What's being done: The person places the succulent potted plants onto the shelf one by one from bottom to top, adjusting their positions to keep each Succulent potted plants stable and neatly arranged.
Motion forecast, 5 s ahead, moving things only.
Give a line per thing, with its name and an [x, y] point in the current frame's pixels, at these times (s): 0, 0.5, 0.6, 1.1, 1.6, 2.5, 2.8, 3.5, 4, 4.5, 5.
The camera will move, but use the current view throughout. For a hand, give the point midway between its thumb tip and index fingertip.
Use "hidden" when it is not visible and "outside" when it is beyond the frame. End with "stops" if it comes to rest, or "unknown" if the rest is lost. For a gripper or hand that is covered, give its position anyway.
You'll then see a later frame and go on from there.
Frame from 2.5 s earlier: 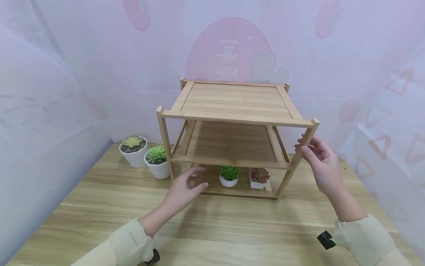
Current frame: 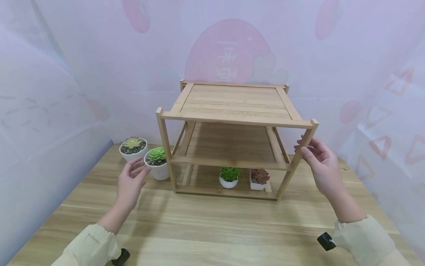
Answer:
left hand: [140, 161] [144, 163] [145, 163] [148, 162] [150, 161] [152, 161] [152, 160] [152, 160] [148, 157] [145, 156] [141, 157]

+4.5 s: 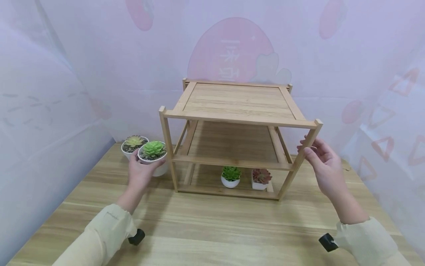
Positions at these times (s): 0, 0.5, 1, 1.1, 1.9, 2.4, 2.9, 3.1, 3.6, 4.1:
bright green succulent in large white pot: [153, 158] [151, 159] [150, 162] [149, 162] [145, 167] [147, 173] [152, 178] [157, 178] [167, 175] [180, 169]
left hand: [146, 154] [143, 155] [141, 158] [140, 158] [134, 163] [136, 169] [142, 174] [147, 174] [157, 169] [170, 164]

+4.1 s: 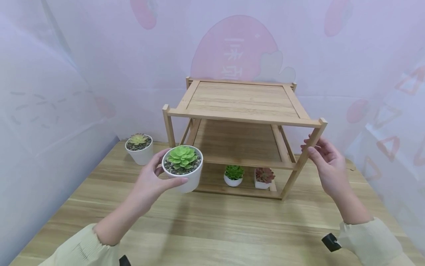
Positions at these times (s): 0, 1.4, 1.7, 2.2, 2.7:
bright green succulent in large white pot: [183, 168] [220, 147] [228, 145] [237, 143] [244, 140]
left hand: [173, 163] [209, 142] [218, 139] [227, 136] [235, 131]

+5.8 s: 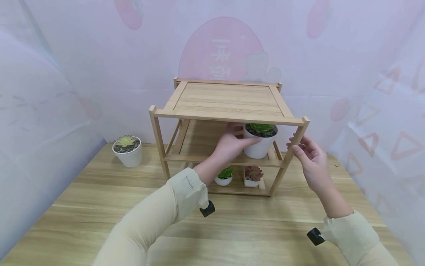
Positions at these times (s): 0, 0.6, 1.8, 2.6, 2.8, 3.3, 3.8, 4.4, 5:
left hand: [243, 129] [235, 129] [199, 142] [164, 147] [151, 149] [130, 148] [113, 147] [109, 148] [116, 150]

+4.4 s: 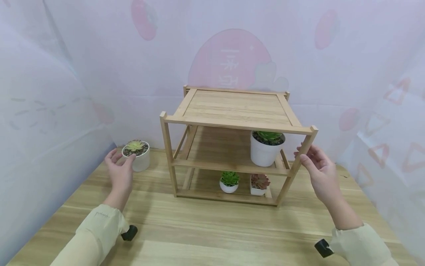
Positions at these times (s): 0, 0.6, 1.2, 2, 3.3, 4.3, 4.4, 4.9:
left hand: [119, 151] [125, 153] [126, 153] [129, 153] [129, 152] [126, 152] stops

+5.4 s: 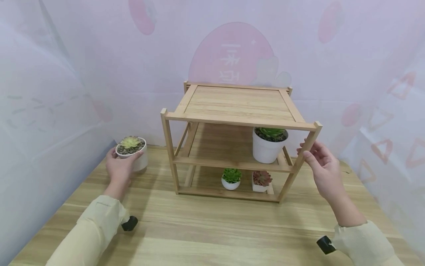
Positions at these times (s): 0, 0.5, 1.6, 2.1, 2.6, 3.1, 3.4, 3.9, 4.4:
pale yellow succulent in large white pot: [132, 153] [133, 152] [138, 157] [141, 161] [141, 165] [145, 168] [151, 172] [161, 173] [174, 169]
left hand: [123, 149] [124, 148] [128, 152] [130, 156] [130, 160] [133, 163] [138, 167] [149, 169] [162, 163]

